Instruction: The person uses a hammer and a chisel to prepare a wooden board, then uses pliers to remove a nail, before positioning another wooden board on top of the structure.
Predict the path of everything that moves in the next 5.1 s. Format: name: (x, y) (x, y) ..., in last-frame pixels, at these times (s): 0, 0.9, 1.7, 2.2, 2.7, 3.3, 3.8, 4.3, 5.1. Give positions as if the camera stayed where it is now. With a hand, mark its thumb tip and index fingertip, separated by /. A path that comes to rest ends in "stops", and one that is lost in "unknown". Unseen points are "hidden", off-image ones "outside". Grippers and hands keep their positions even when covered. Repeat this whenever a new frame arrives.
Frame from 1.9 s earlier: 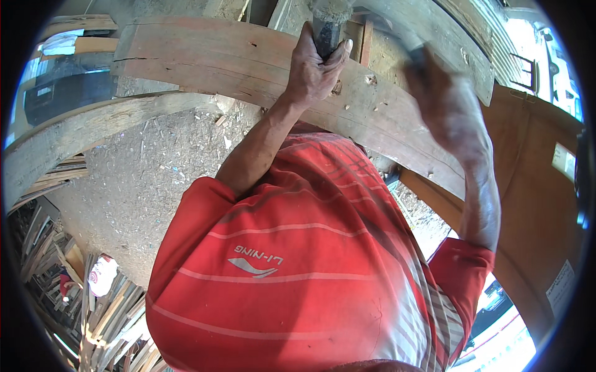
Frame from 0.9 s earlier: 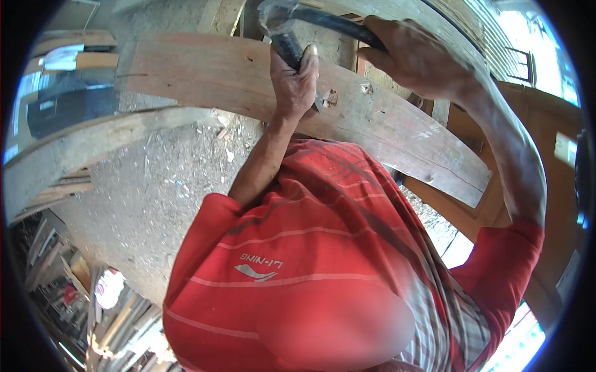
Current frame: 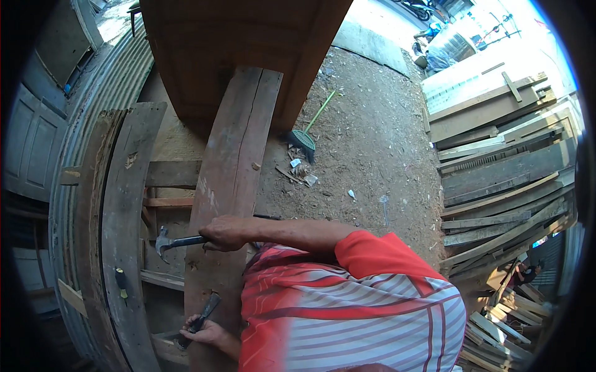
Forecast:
claw hammer: (191, 241) (208, 210) (227, 193) (228, 193) (227, 191) (227, 190) (228, 190) (228, 189) (223, 197)
wide chisel with dark handle: (197, 323) (197, 288) (200, 285) (202, 284) (167, 289) (169, 279) (175, 277) (134, 294) (115, 314)
left hand: (179, 329)/(184, 324) (213, 295)/(194, 296) (214, 292)/(198, 293) (215, 287)/(198, 288) (180, 286)/(174, 285) (178, 267)/(181, 278) (184, 269)/(187, 278) (139, 287)/(135, 290) (122, 297)/(107, 296)
right hand: (207, 249)/(211, 239) (220, 223)/(225, 217) (223, 202)/(232, 203) (223, 202)/(235, 204) (223, 200)/(235, 203) (224, 198)/(235, 202) (225, 198)/(236, 201) (226, 198)/(236, 200) (222, 206)/(233, 207)

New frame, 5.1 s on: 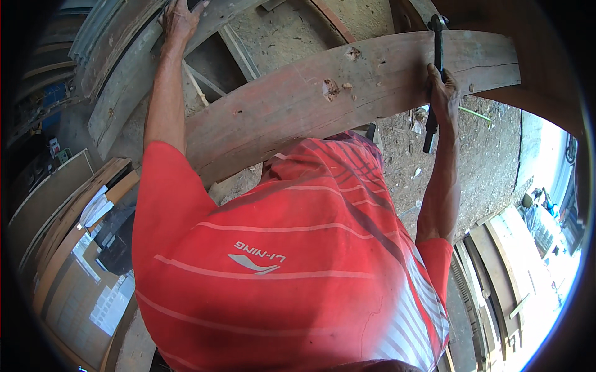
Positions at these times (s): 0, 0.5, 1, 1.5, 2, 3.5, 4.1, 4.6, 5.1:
claw hammer: (438, 65) (387, 111) (384, 118) (378, 120) (387, 121) (383, 89) (379, 82) (382, 71) (382, 48)
left hand: (205, 1)/outside (202, 4)/outside stops
right hand: (431, 66)/(428, 78) (388, 135)/(394, 131) (382, 141)/(388, 139) (376, 140)/(385, 139) (377, 143)/(383, 138) (394, 124)/(396, 107) (400, 103)/(400, 89) (398, 90)/(399, 79) (393, 71)/(396, 59)

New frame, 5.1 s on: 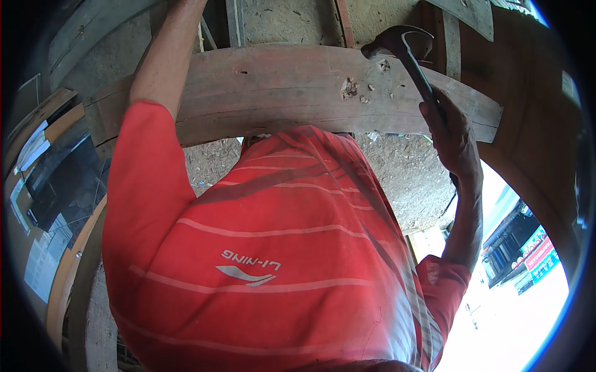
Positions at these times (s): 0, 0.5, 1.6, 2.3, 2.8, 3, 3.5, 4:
claw hammer: (421, 82) (401, 113) (396, 110) (396, 111) (396, 111) (396, 110) (397, 111) (446, 79)
black and yellow screwdriver: hidden outside outside (389, 28) (354, 46) (351, 52) (353, 49) (370, 48)
left hand: outside outside outside (380, 39)/(376, 22) (355, 59)/(342, 39) (351, 65)/(340, 47) (354, 62)/(341, 55) (374, 65)/(354, 50)
right hand: (423, 108)/(424, 95) (396, 124)/(393, 132) (391, 120)/(386, 130) (392, 120)/(385, 131) (392, 119)/(384, 131) (391, 119)/(384, 131) (391, 119)/(386, 130) (426, 93)/(432, 91)

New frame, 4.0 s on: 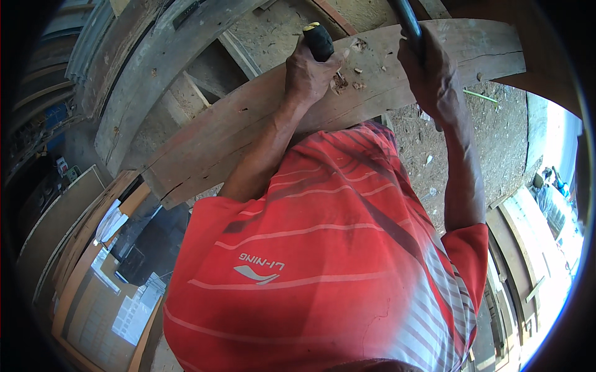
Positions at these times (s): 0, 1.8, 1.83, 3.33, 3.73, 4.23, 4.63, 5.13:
claw hammer: (410, 23) (418, 65) (419, 65) (423, 77) (441, 72) (469, 114) (455, 108) (449, 130)
wide chisel with dark handle: (186, 13) (186, 13) (186, 13) outside (433, 108) (418, 110) (416, 119) (415, 108)
black and yellow screwdriver: (319, 45) (341, 63) (349, 71) (144, 49) stops
left hand: (347, 54)/(325, 51) (361, 76)/(343, 57) (368, 85)/(352, 63) outside (464, 133)/(484, 101) (439, 130)/(454, 111) (443, 135)/(453, 116) (444, 125)/(450, 109)
right hand: (401, 50)/(406, 44) (408, 74)/(406, 79) (410, 76)/(408, 80) (415, 91)/(416, 95) (430, 100)/(425, 100) (458, 126)/(455, 117) (443, 134)/(439, 131) (442, 130)/(438, 132)

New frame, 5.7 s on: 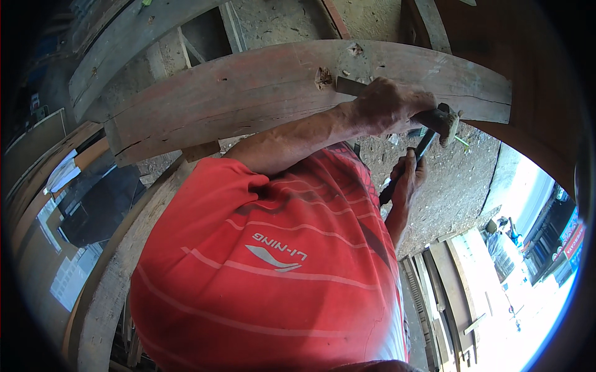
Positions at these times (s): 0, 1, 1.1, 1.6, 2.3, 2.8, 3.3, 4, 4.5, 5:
claw hammer: (424, 145) (526, 258) (509, 243) (507, 234) (452, 170) (461, 178) (446, 170) (424, 167) (412, 164) (414, 158)
wide chisel with dark handle: (396, 104) (398, 98) (399, 98) (397, 100) (395, 100) (390, 99) (389, 99) (369, 96) (289, 73) (358, 139)
left hand: (422, 124)/(429, 109) (425, 116)/(427, 100) (425, 117)/(427, 101) (424, 119)/(426, 104) (414, 119)/(416, 102) (414, 116)/(414, 99) (414, 117)/(411, 99) (397, 114)/(397, 97) (321, 81)/(309, 54) (376, 167)/(393, 153)
right hand: (413, 151)/(408, 153) (530, 240)/(511, 238) (500, 212)/(483, 218) (487, 208)/(475, 211) (437, 180)/(431, 184) (442, 178)/(438, 185) (418, 168)/(416, 175) (409, 171)/(404, 179) (400, 165)/(396, 173) (400, 168)/(392, 170)

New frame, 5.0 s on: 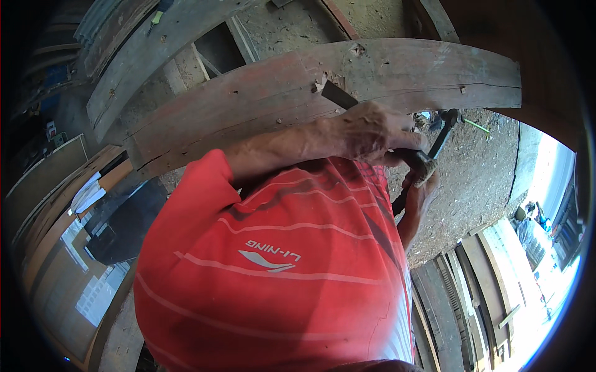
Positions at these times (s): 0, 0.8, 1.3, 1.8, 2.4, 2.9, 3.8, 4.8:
claw hammer: (437, 147) (463, 184) (496, 208) (462, 181) (445, 173) (425, 184) (453, 196) (417, 175)
wide chisel with dark handle: (380, 130) (395, 115) (402, 106) (400, 110) (393, 114) (368, 33) (386, 125) (380, 114)
left hand: (401, 157)/(416, 141) (420, 134)/(423, 120) (425, 122)/(427, 107) (422, 127)/(424, 111) (416, 131)/(421, 114) (410, 59)/(407, 41) (407, 141)/(410, 135) (404, 139)/(410, 128)
right hand: (425, 158)/(417, 162) (434, 189)/(433, 193) (465, 197)/(460, 197) (440, 186)/(439, 193) (426, 177)/(423, 185) (412, 186)/(408, 193) (429, 197)/(427, 199) (399, 182)/(399, 191)

